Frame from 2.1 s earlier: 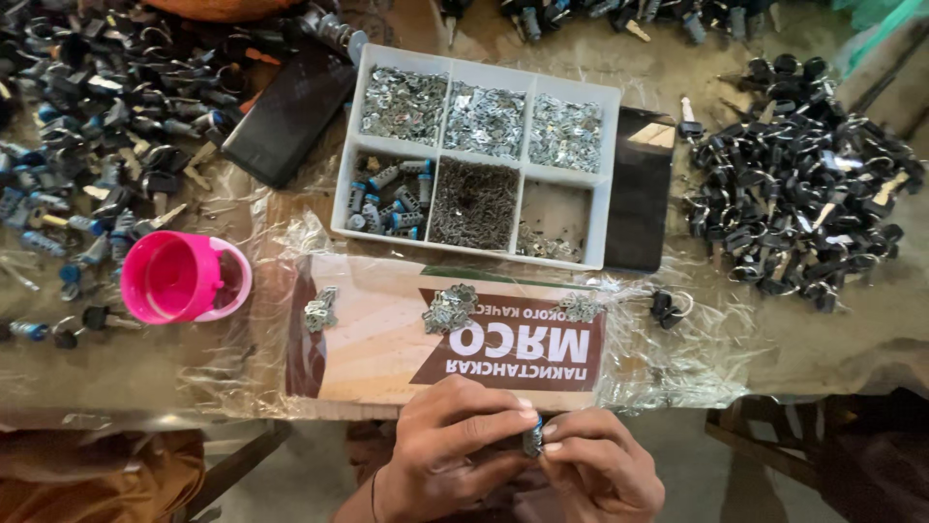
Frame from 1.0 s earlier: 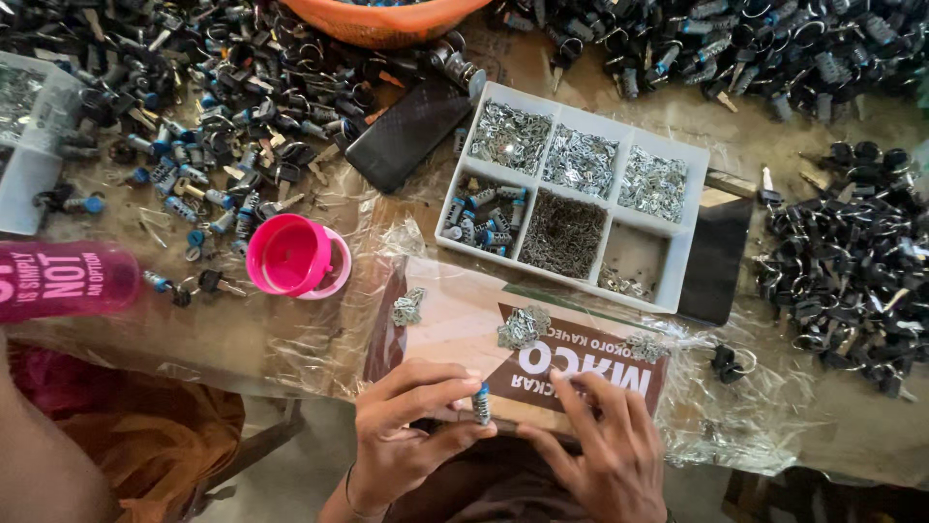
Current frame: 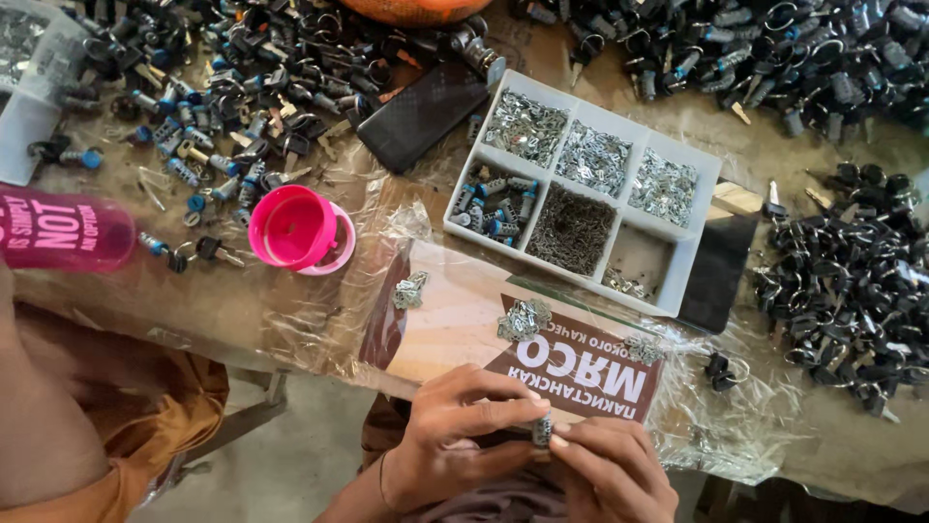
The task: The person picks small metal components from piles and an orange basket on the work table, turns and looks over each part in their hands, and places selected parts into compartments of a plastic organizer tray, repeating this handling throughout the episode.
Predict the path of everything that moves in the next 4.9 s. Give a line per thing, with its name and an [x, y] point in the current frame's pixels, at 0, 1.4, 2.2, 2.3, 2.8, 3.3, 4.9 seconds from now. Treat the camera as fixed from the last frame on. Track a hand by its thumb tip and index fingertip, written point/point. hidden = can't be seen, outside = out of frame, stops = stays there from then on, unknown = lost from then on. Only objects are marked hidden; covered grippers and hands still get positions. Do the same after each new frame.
grey lock cylinder with blue ring: [541, 430] [541, 413] [512, 422] [515, 425] [485, 404] [457, 384] [374, 371]
black-headed keys on a ring: [720, 372] [601, 424] [550, 425] [554, 428] [610, 420] [522, 400] hidden
left hand: [532, 452]/[537, 404] [527, 419]/[540, 398] [504, 425]/[510, 408] [503, 425]/[511, 410] [444, 389]/[449, 380] [447, 394]/[455, 376] [360, 372]/[360, 365]
right hand: [545, 448]/[564, 437] [599, 436]/[611, 414] [539, 433]/[549, 411] [539, 437]/[550, 416] [600, 425]/[606, 409] [526, 405]/[536, 384] unknown

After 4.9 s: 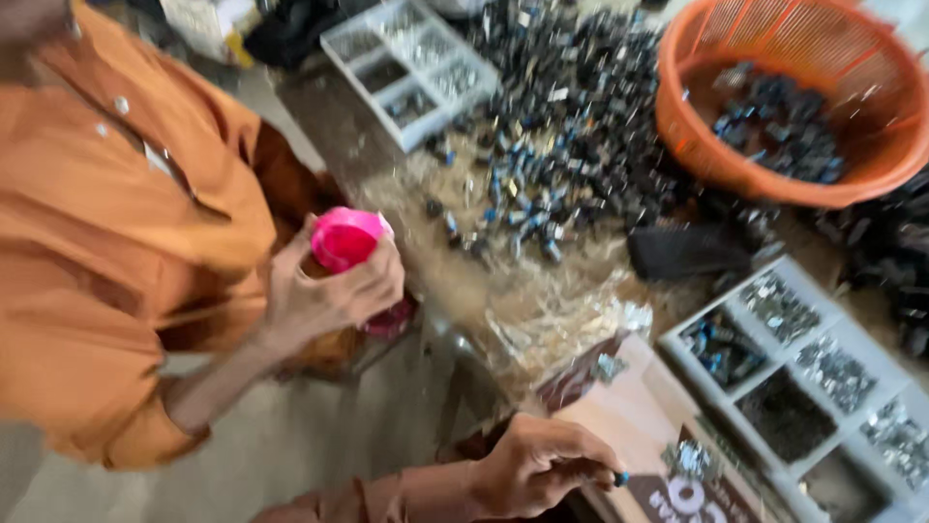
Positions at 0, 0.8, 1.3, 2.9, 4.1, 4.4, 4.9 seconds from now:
grey lock cylinder with blue ring: [615, 478] [494, 439] [563, 485] [686, 463] [672, 488] [669, 496] [634, 415]
black-headed keys on a ring: hidden outside outside hidden [666, 522] outside outside
left hand: [601, 469]/[607, 465] [487, 440]/[492, 429] [554, 479]/[563, 464] [654, 457]/[676, 447] [662, 487]/[669, 471] [657, 489]/[666, 478] [640, 435]/[650, 425]

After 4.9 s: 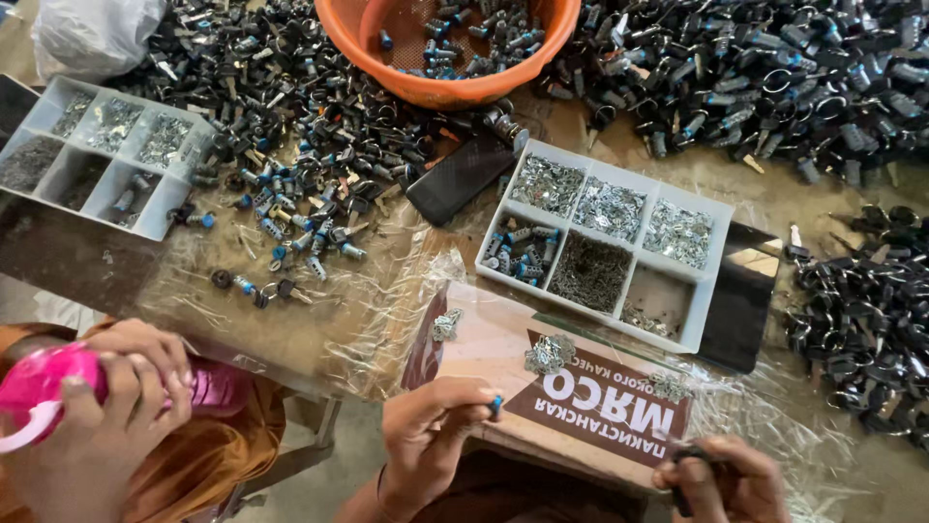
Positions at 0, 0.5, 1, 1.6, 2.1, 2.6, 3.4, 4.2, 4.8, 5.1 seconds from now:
grey lock cylinder with blue ring: [493, 407] [554, 440] [562, 455] [561, 455] [554, 455] [559, 446] [569, 431] [569, 440] [586, 442] [570, 436]
black-headed keys on a ring: [685, 468] [589, 444] [590, 460] [587, 463] [594, 452] [600, 442] [615, 446] [603, 451] [617, 454] [595, 446]
left hand: [506, 419]/[508, 407] [536, 454]/[547, 442] [546, 464]/[552, 447] [549, 457]/[554, 452] [531, 450]/[545, 439] [550, 379]/[558, 368] [555, 432]/[567, 416] [565, 452]/[565, 417] [549, 432]/[544, 406] [572, 448]/[571, 422]
right hand: [662, 460]/[675, 439] [568, 461]/[583, 430] [561, 472]/[580, 440] [554, 473]/[578, 441] [552, 474]/[563, 444] [586, 446]/[594, 428] [603, 452]/[610, 432] [595, 467]/[605, 444] [619, 448]/[618, 437] [602, 445]/[602, 434]

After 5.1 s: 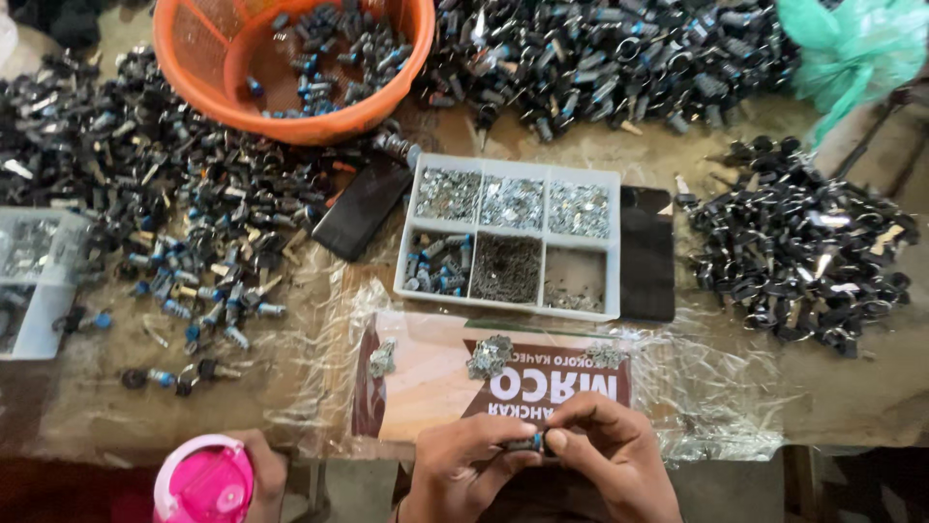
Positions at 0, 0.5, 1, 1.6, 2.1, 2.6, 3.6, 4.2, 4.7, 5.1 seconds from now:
grey lock cylinder with blue ring: [525, 443] [652, 401] hidden hidden hidden hidden hidden hidden hidden hidden
black-headed keys on a ring: [553, 443] [679, 411] hidden hidden hidden hidden hidden hidden hidden hidden
black-headed keys on a ring: hidden hidden hidden [744, 149] hidden hidden [654, 418] [668, 367] [698, 376] [698, 376]
left hand: [527, 456]/[520, 431] [479, 430]/[466, 405] [456, 414]/[467, 385] [518, 384]/[509, 357] [568, 380]/[566, 347] [567, 406]/[578, 400] [521, 403]/[519, 394] [464, 391]/[456, 372] [452, 406]/[436, 375] [473, 424]/[452, 377]
right hand: [559, 441]/[557, 429] [680, 414]/[700, 402] [599, 163]/[613, 141] [731, 147]/[754, 122] [664, 328]/[670, 311] [604, 393]/[597, 368] [652, 428]/[654, 406] [666, 375]/[670, 356] outside outside

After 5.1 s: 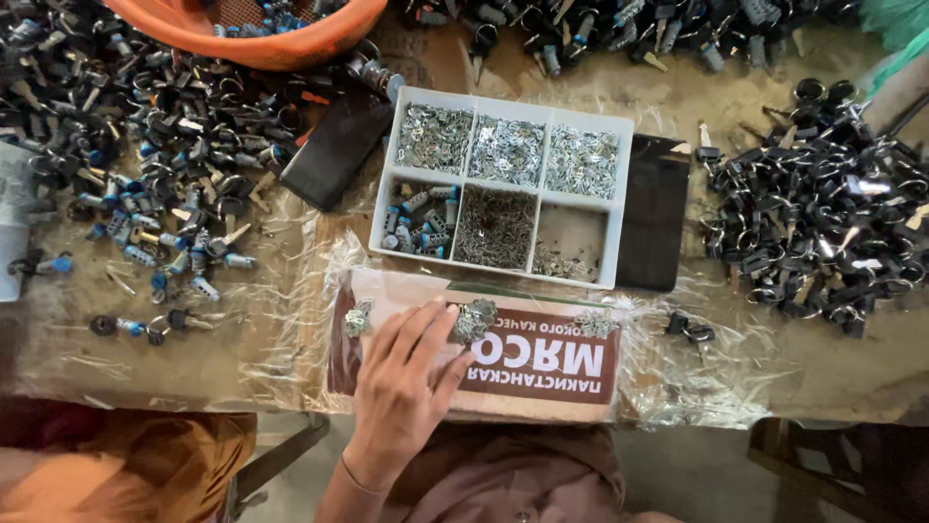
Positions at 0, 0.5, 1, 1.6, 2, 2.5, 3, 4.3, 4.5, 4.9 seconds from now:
grey lock cylinder with blue ring: hidden hidden hidden [443, 193] [523, 250] [504, 202] [491, 201] stops
left hand: [466, 354]/[447, 309] [417, 212]/[420, 197] [424, 229]/[436, 200] [444, 229]/[458, 193] [521, 278]/[519, 226] [505, 227]/[492, 183] [497, 217]/[492, 169] [500, 221]/[488, 176] stops
right hand: outside/[597, 522] [578, 394]/[591, 379] [537, 329]/[558, 299] [512, 264]/[531, 225] [533, 265]/[532, 246] [533, 212]/[537, 192] [531, 187]/[536, 173] [519, 196]/[525, 177] [515, 199]/[516, 182] [520, 199]/[522, 207]

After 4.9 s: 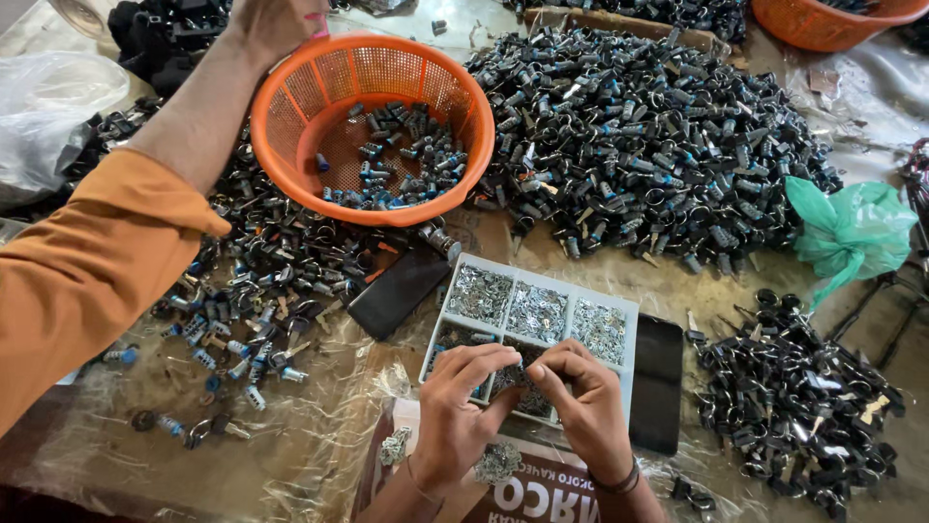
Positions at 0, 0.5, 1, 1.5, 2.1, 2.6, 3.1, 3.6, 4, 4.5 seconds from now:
grey lock cylinder with blue ring: [511, 375] [508, 374] [489, 363] [483, 358] [510, 354] [506, 356] [512, 355] [497, 354] [505, 350] [510, 349]
left hand: [515, 392]/[511, 356] [506, 393]/[507, 360] [478, 386]/[479, 354] [482, 380]/[476, 344] [508, 371]/[503, 336] [509, 368]/[506, 335] [510, 369]/[515, 336] [502, 379]/[493, 336] [502, 372]/[498, 333] [510, 366]/[507, 331]
right hand: [534, 371]/[535, 376] [521, 375]/[525, 375] [511, 368]/[511, 364] [508, 359]/[515, 357] [527, 345]/[528, 336] [528, 358]/[523, 357] [525, 362]/[522, 359] [519, 350]/[525, 336] [527, 338]/[531, 335] [529, 350]/[527, 351]

